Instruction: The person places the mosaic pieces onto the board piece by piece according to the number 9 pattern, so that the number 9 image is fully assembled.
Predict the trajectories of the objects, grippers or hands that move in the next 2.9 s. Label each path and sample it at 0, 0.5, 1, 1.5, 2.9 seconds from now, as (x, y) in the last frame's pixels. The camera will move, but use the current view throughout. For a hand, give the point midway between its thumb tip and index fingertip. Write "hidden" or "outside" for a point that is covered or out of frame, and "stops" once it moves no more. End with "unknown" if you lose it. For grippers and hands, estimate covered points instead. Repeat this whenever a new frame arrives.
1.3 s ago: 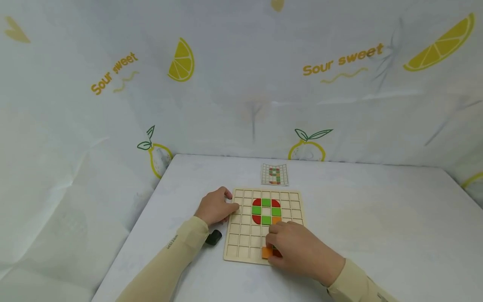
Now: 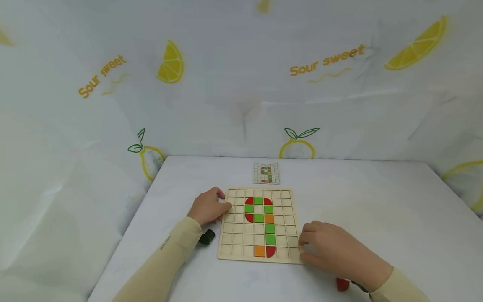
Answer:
red quarter-circle tile: (343, 284) (343, 286) (343, 285) (330, 272) (247, 248)
right hand: (307, 258) (348, 297) (348, 291) (340, 280) (257, 251)

